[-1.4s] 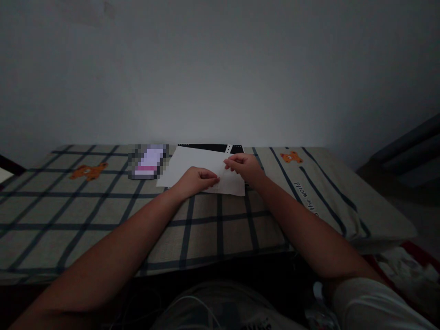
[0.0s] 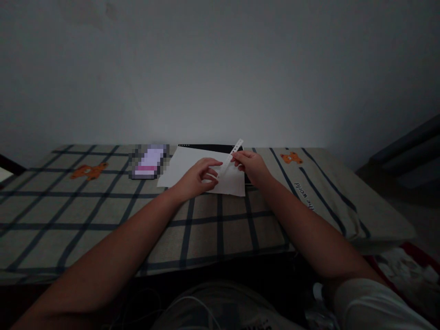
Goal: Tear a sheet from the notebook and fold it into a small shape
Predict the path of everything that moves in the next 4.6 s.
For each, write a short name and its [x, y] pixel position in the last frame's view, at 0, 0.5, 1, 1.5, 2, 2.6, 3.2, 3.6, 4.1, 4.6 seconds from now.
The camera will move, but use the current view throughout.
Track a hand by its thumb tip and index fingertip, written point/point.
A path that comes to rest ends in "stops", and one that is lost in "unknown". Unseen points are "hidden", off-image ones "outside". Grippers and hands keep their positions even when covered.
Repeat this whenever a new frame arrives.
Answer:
perforated white paper strip: [230, 159] [226, 162] [216, 168] [216, 171] [218, 170] [219, 176] [220, 173] stops
left hand: [217, 183]/[222, 166] [219, 179]/[220, 178] [214, 168]/[213, 169] [214, 170]/[212, 169] [216, 175]/[213, 175] [217, 175]/[216, 175] [217, 172]/[217, 170] [221, 176]/[218, 178] [220, 177]/[218, 180] [221, 180]/[217, 180]
right hand: [232, 154]/[231, 159] [225, 162]/[226, 168] [219, 171]/[220, 175] [217, 176]/[217, 181] [221, 167]/[218, 167] [222, 167]/[222, 168] [221, 166]/[224, 167] [219, 167]/[223, 168] [220, 168]/[221, 170] [223, 161]/[225, 164]

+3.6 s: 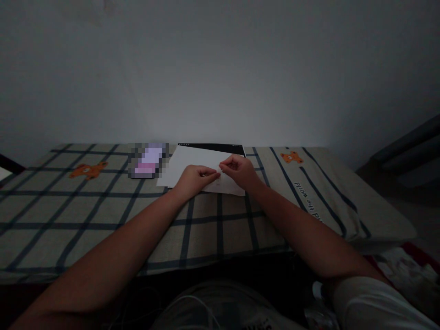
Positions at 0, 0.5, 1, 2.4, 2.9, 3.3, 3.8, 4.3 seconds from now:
left hand: [220, 175]/[218, 178] [220, 177]/[218, 179] [220, 180]/[216, 180] [218, 173]/[218, 173] [217, 171]/[213, 165] [217, 172]/[214, 166] [219, 173]/[217, 179] [217, 173]/[216, 180]

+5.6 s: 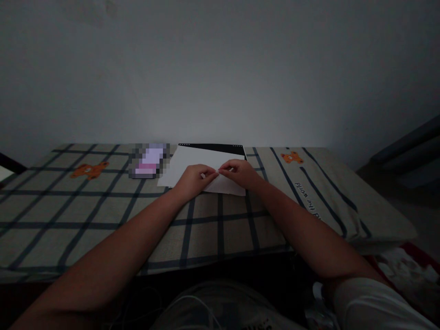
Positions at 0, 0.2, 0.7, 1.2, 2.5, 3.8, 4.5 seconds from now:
perforated white paper strip: [217, 171] [217, 173] [218, 170] [240, 151] hidden hidden hidden
white lined paper sheet: [203, 163] [203, 163] [203, 163] [203, 163] [205, 159] [217, 160] [216, 183]
left hand: [218, 175]/[217, 177] [219, 175]/[217, 179] [217, 172]/[216, 175] [220, 181]/[219, 174] [211, 167]/[212, 162] [201, 161]/[192, 165] [201, 157]/[193, 160]
right hand: [220, 172]/[219, 173] [219, 174]/[218, 175] [221, 168]/[220, 172] [241, 153]/[241, 156] [232, 161]/[233, 163] [241, 146]/[235, 153] [226, 165]/[227, 167]

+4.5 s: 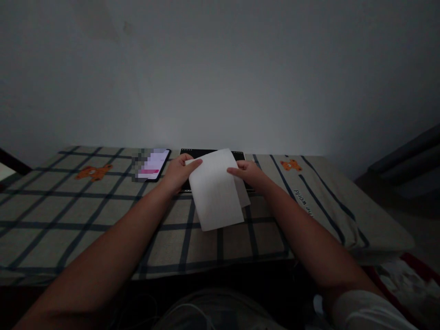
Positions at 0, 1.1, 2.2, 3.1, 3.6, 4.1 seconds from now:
left hand: [202, 162]/[195, 165] [207, 167]/[203, 170] [204, 162]/[206, 166] stops
right hand: [227, 170]/[228, 173] [231, 165]/[238, 174] [232, 162]/[237, 172] [230, 166]/[233, 173] [234, 163]/[233, 166] [234, 163]/[234, 165]

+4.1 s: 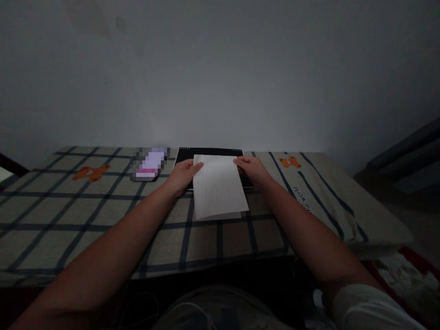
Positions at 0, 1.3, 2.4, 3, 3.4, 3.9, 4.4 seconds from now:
white lined paper sheet: [218, 186] [218, 186] [223, 179] [216, 171] [220, 167] [222, 165] [214, 159]
left hand: [204, 165]/[205, 166] [198, 157]/[198, 160] [206, 166]/[204, 168] [200, 160]/[198, 162] [201, 161]/[203, 167] [204, 163]/[202, 168] [199, 160]/[198, 164]

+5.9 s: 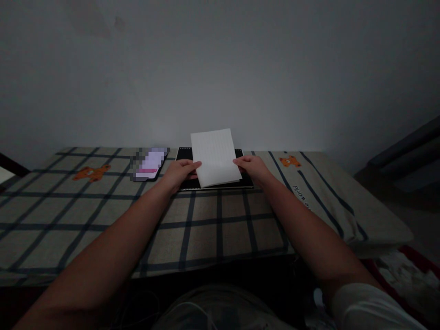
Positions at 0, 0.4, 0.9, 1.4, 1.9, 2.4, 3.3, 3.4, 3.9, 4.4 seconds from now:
white lined paper sheet: [215, 159] [213, 156] [212, 156] [217, 155] [217, 150] [219, 146] [222, 142] [220, 148] [214, 153] [214, 158]
right hand: [233, 161]/[234, 164] [231, 163]/[232, 166] [231, 164]/[233, 167] [234, 160]/[234, 165] [236, 158]/[235, 163] [237, 157]/[235, 161] [240, 155]/[239, 158] [239, 156]/[238, 159] [234, 161]/[234, 164] [232, 162]/[233, 164]

